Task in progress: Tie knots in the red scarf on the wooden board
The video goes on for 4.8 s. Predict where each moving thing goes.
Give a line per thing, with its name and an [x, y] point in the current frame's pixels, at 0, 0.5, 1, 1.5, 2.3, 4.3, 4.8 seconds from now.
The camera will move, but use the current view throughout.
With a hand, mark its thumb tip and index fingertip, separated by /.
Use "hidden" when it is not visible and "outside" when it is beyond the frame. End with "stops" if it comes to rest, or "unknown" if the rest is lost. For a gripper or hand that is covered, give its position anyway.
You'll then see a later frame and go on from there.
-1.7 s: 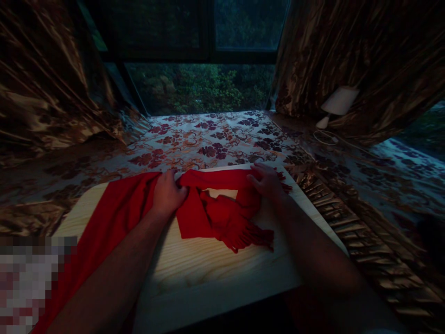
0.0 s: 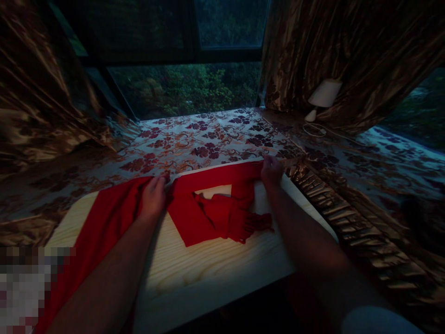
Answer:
red fringed scarf: [218, 202] [218, 202] [220, 202] [222, 202] [222, 201] [216, 202] [227, 211]
left hand: [165, 180]/[169, 177] [156, 179]/[163, 179] [175, 183]/[177, 184] [179, 186]/[178, 183] [181, 186]/[178, 182] [205, 198]/[214, 195] [211, 212]/[220, 203]
right hand: [268, 157]/[262, 158] [280, 157]/[271, 158] [264, 161]/[262, 163] [247, 176]/[242, 165] [240, 178]/[237, 168] unknown

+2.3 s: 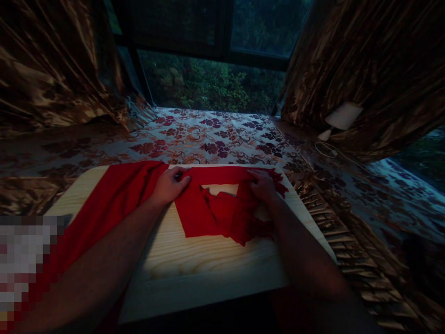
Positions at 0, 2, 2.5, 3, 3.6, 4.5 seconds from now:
red fringed scarf: [226, 200] [224, 199] [235, 210] [239, 209] [231, 211] [227, 210]
left hand: [190, 177]/[187, 173] [215, 193]/[221, 192] [216, 208]/[226, 201] [217, 206]/[225, 196] [210, 213]/[225, 195] [211, 211]/[218, 201]

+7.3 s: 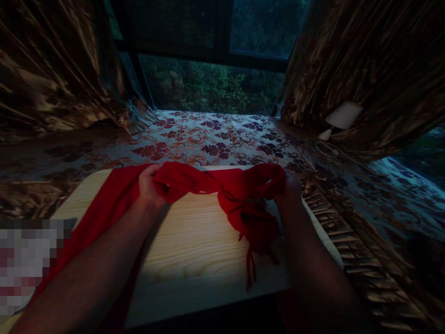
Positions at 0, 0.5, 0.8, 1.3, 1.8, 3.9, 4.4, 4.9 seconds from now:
red fringed scarf: [229, 190] [225, 189] [223, 187] [228, 180] [224, 183] [228, 185] [242, 177] [232, 182]
right hand: [282, 165]/[278, 168] [244, 183]/[252, 167] [237, 215]/[234, 193] [276, 183]/[271, 173] [208, 245]/[202, 219] [311, 162]/[306, 165] [392, 157]/[390, 151] [269, 183]/[269, 186]

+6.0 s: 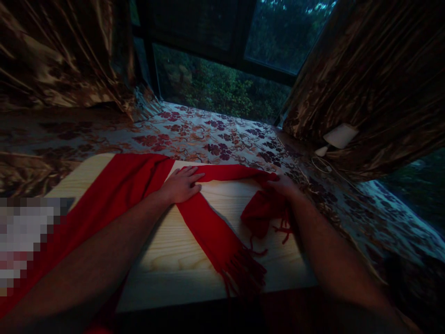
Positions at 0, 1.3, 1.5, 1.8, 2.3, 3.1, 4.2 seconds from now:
red fringed scarf: [226, 179] [233, 178] [233, 177] [224, 181] [218, 205] [217, 216] [209, 223]
left hand: [201, 185]/[204, 174] [200, 185]/[203, 174] [200, 185]/[203, 173] [200, 185]/[203, 174] [201, 185]/[203, 173] [220, 202]/[224, 206] [205, 207]/[227, 202]
right hand: [266, 183]/[268, 180] [304, 174]/[305, 171] [312, 159]/[316, 157] [255, 194]/[252, 197] [219, 215]/[214, 215] [273, 227]/[277, 229] [251, 291]/[244, 290]

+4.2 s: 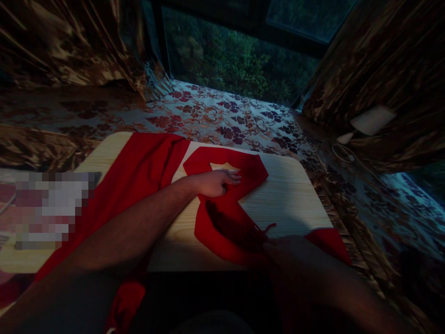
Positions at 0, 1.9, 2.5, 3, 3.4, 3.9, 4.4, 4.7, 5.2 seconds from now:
left hand: [221, 189]/[243, 186] [226, 191]/[240, 186] [226, 192]/[242, 184] [237, 190]/[237, 176] [230, 197]/[233, 183] [227, 176]/[229, 175] [207, 201]/[214, 201] [222, 203]/[223, 191] [221, 192]/[221, 188]
right hand: [269, 268]/[262, 266] [205, 320]/[204, 294] [207, 256]/[206, 243] [198, 245]/[196, 234] [195, 244]/[194, 235] [175, 256]/[177, 239] [170, 271]/[179, 259] [183, 268]/[193, 264] [198, 265]/[205, 258]

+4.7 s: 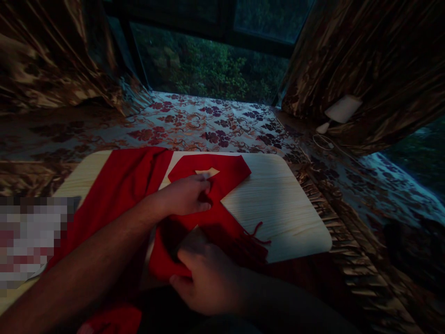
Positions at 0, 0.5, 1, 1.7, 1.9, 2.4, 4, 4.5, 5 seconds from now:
red fringed scarf: [210, 210] [209, 210] [212, 211] [214, 204] [214, 199] [209, 189] [212, 201] [220, 185] [219, 188]
left hand: [209, 208]/[209, 196] [207, 197]/[207, 193] [212, 199]/[217, 189] [214, 224]/[220, 222] [212, 206]/[216, 204] [205, 175]/[203, 176] [197, 169]/[196, 171] [197, 168]/[196, 169] [200, 170]/[199, 171]
right hand: [173, 280]/[183, 273] [186, 274]/[193, 266] [187, 287]/[198, 274] [181, 302]/[187, 286] [186, 302]/[187, 283] [236, 226]/[231, 223] unknown

